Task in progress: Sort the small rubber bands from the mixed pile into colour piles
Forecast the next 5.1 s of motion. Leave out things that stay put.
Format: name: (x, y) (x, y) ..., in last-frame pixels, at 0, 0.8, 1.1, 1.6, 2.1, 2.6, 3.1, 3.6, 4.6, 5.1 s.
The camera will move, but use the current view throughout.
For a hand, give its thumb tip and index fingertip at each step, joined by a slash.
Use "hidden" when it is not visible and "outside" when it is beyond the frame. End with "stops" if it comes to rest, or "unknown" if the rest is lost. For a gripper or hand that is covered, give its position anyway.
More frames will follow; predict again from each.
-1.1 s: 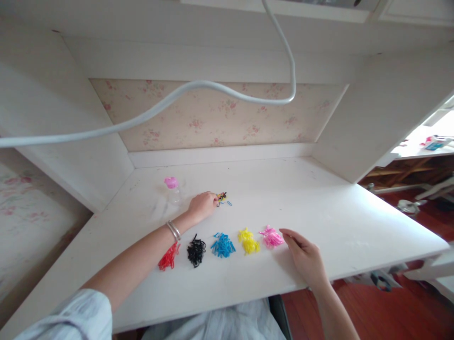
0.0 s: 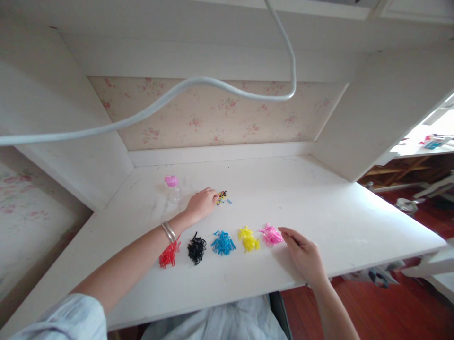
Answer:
black rubber band: hidden hidden hidden hidden hidden hidden hidden (215, 197) (196, 235) (193, 235)
left hand: (218, 197)/(219, 200) (216, 212)/(218, 218) (149, 242)/(153, 240) (132, 256)/(136, 253) (132, 257)/(137, 252) (135, 256)/(138, 254) (184, 228)/(188, 232) (220, 206)/(220, 207) (191, 238)/(194, 243) (189, 243)/(194, 247)
right hand: (284, 235)/(278, 231) (283, 233)/(277, 229) (250, 218)/(247, 217) (218, 201)/(217, 200) (223, 201)/(223, 203) (244, 221)/(243, 227) (270, 216)/(268, 218) (294, 230)/(291, 226) (251, 226)/(249, 228) (252, 220)/(250, 226)

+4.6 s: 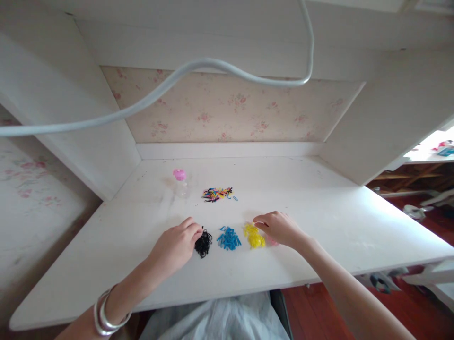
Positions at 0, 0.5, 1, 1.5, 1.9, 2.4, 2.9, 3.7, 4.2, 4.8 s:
blue rubber band: (235, 198) (235, 198) (235, 198) (235, 198) (234, 199) (233, 211) hidden hidden hidden hidden
left hand: (199, 231)/(200, 237) (197, 236)/(201, 240) (154, 246)/(154, 243) (148, 246)/(149, 244) (145, 245)/(147, 243) (145, 245)/(148, 244) (148, 243)/(151, 241) (214, 197)/(213, 199) (212, 197)/(211, 196) (206, 197)/(206, 202)
right hand: (258, 223)/(254, 225) (258, 217)/(256, 223) (285, 227)/(282, 229) (277, 214)/(275, 215) (237, 201)/(237, 200) (235, 209)/(233, 213) (237, 223)/(236, 228) (286, 239)/(285, 238) stops

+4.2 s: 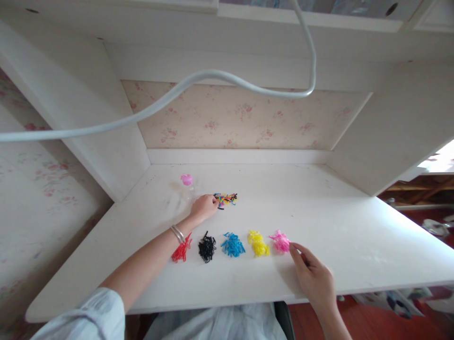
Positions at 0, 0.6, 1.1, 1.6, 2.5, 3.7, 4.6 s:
red rubber band: hidden (210, 202) (189, 229) hidden hidden hidden hidden
black rubber band: (221, 209) (221, 209) (221, 209) (221, 209) (206, 231) hidden hidden
left hand: (218, 202)/(216, 202) (212, 203)/(211, 207) (186, 230)/(185, 237) (171, 244)/(173, 247) (159, 250)/(160, 249) (211, 206)/(212, 208) (191, 224)/(193, 230)
right hand: (292, 248)/(290, 248) (291, 249)/(290, 248) (289, 248)/(288, 247) (240, 222)/(238, 223) (213, 228)/(211, 232) (296, 245)/(294, 241) (296, 243)/(295, 239)

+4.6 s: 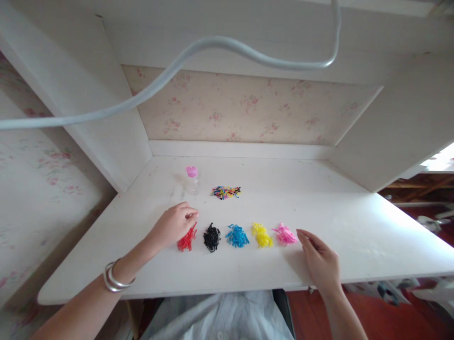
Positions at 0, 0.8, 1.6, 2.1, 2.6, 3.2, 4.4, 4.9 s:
black rubber band: hidden (220, 200) (222, 200) (211, 225) hidden hidden hidden hidden
black rubber band: hidden hidden hidden hidden hidden (211, 195) (213, 225) hidden
left hand: (197, 215)/(199, 222) (154, 237)/(158, 234) (157, 236)/(161, 233) (158, 237)/(162, 234) (177, 229)/(181, 231) (212, 197)/(210, 197) (208, 221)/(210, 225) (204, 220)/(206, 226)
right hand: (300, 236)/(298, 232) (221, 202)/(224, 202) (224, 199)/(226, 206) (217, 223)/(222, 233) (273, 222)/(270, 222) (297, 238)/(294, 237) stops

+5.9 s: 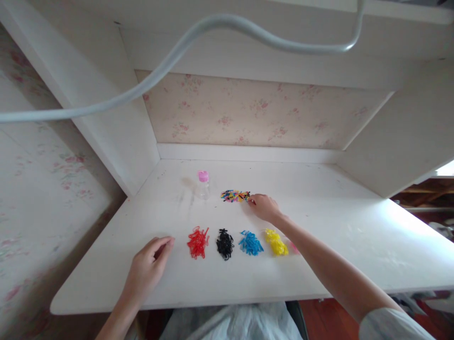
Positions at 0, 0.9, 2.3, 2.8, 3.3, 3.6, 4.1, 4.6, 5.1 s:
blue rubber band: (248, 201) (243, 233) hidden hidden hidden hidden hidden hidden hidden
black rubber band: hidden hidden (226, 197) (226, 220) hidden hidden hidden hidden hidden
pink rubber band: hidden hidden hidden hidden hidden hidden (230, 202) (233, 198) (291, 219)
left hand: (172, 244)/(173, 241) (174, 245)/(177, 243) (226, 200)/(227, 201) (223, 220)/(223, 224) (217, 225)/(217, 230) (183, 235)/(183, 234) (170, 243)/(172, 239) (172, 245)/(175, 240) (178, 247)/(178, 244)
right hand: (251, 202)/(249, 204) (248, 233)/(250, 243) (317, 243)/(312, 241) (315, 243)/(310, 240) (314, 242)/(310, 240) (295, 227)/(290, 228) (230, 203)/(229, 202) (235, 200)/(233, 202) (299, 223)/(292, 223)

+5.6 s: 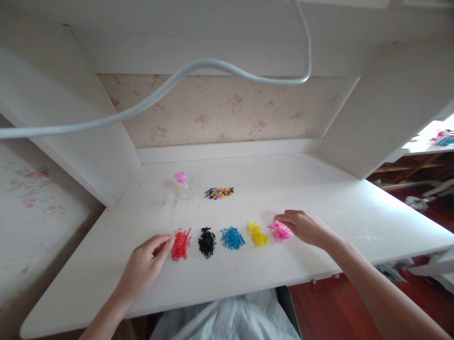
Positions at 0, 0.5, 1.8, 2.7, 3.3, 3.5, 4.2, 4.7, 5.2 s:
pink rubber band: hidden hidden hidden hidden hidden hidden (223, 196) (209, 208) (247, 202)
left hand: (173, 243)/(175, 240) (203, 213)/(205, 216) (205, 203)/(206, 205) (176, 233)/(180, 235) (150, 248)/(154, 245) (150, 249)/(155, 245) (152, 249)/(157, 244) stops
right hand: (285, 220)/(275, 221) (303, 224)/(299, 220) (306, 222)/(302, 219) (288, 210)/(286, 207) (217, 199)/(219, 199) (215, 198)/(219, 199) (225, 196)/(224, 199) (214, 207)/(213, 210) (251, 204)/(250, 207)

